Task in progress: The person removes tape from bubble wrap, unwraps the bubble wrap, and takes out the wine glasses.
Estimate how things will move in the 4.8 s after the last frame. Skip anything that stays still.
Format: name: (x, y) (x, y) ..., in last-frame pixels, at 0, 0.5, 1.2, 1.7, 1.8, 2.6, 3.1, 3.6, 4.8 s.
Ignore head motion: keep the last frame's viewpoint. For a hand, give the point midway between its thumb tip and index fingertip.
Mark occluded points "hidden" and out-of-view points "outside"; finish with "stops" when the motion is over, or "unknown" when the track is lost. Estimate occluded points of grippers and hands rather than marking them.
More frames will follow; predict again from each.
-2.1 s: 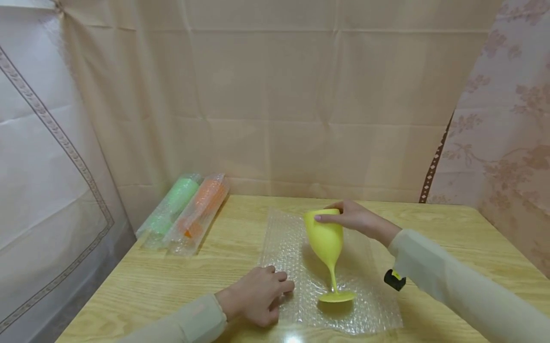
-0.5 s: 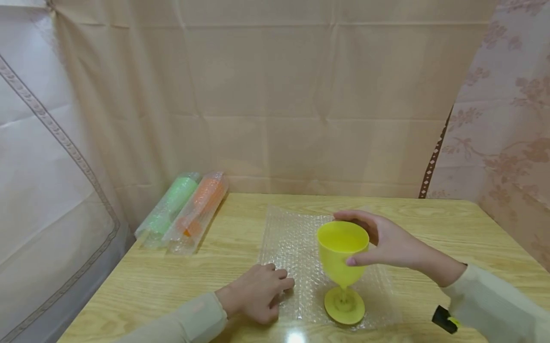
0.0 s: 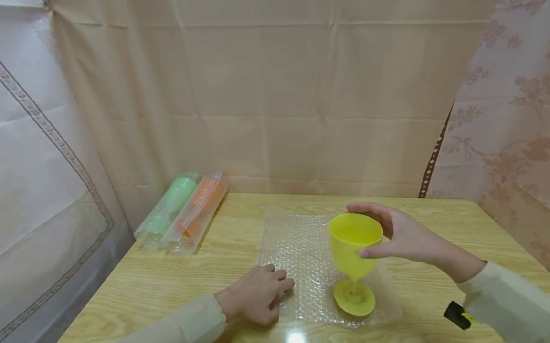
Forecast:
yellow plastic wine glass: (355, 259) (369, 248) (388, 229) (402, 220) (404, 217) (421, 196) (427, 186) (430, 180) (432, 179)
right hand: (354, 228) (371, 217) (390, 200) (406, 190) (408, 186) (431, 168) (442, 161) stops

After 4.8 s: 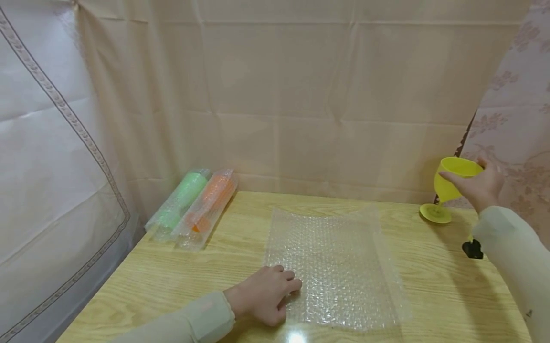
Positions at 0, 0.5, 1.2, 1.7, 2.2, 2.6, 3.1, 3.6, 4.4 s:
right hand: (459, 166) (458, 170) (456, 172) (455, 178) (454, 199) (448, 209) (425, 214) (401, 222) (376, 240)

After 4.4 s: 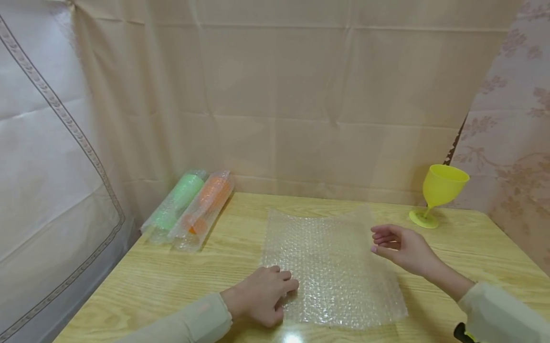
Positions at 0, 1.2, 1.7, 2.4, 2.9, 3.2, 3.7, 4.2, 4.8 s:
left hand: (286, 302) (286, 301) (285, 301) (283, 292) (280, 276) (277, 260) (245, 230) (203, 201) (200, 201)
right hand: (372, 240) (365, 301) (359, 315) (355, 317) (356, 314) stops

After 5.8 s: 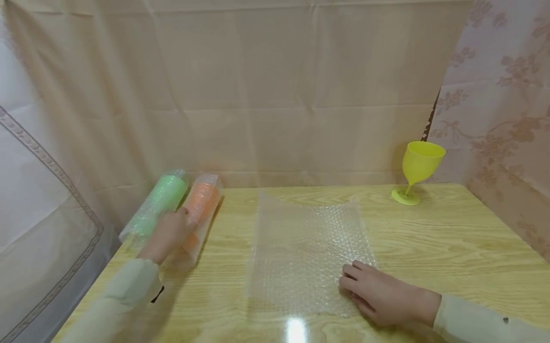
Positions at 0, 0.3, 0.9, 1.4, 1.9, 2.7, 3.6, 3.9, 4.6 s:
orange wine glass in bubble wrap: (194, 216) (202, 224) (212, 243) (213, 252) (211, 251) (211, 255) (220, 234) (240, 227) (269, 246)
left hand: (192, 219) (199, 228) (210, 247) (215, 251) (203, 243) (206, 258) (219, 236) (237, 228) (265, 246)

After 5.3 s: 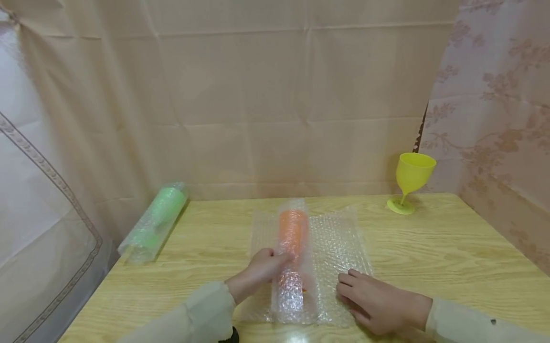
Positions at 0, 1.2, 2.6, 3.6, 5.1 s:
orange wine glass in bubble wrap: (293, 257) (300, 258) (307, 258) (308, 259) (319, 260)
left hand: (289, 259) (298, 268) (304, 274) (305, 274) (316, 272)
right hand: (348, 308) (348, 307) (347, 309) (344, 273) (315, 221)

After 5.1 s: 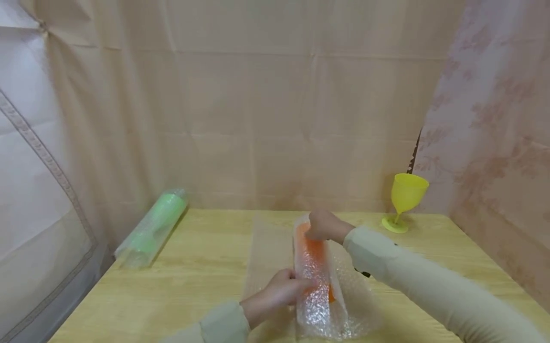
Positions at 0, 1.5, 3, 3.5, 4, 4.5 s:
right hand: (312, 232) (313, 230) (330, 225) (355, 235) (361, 241) (352, 238)

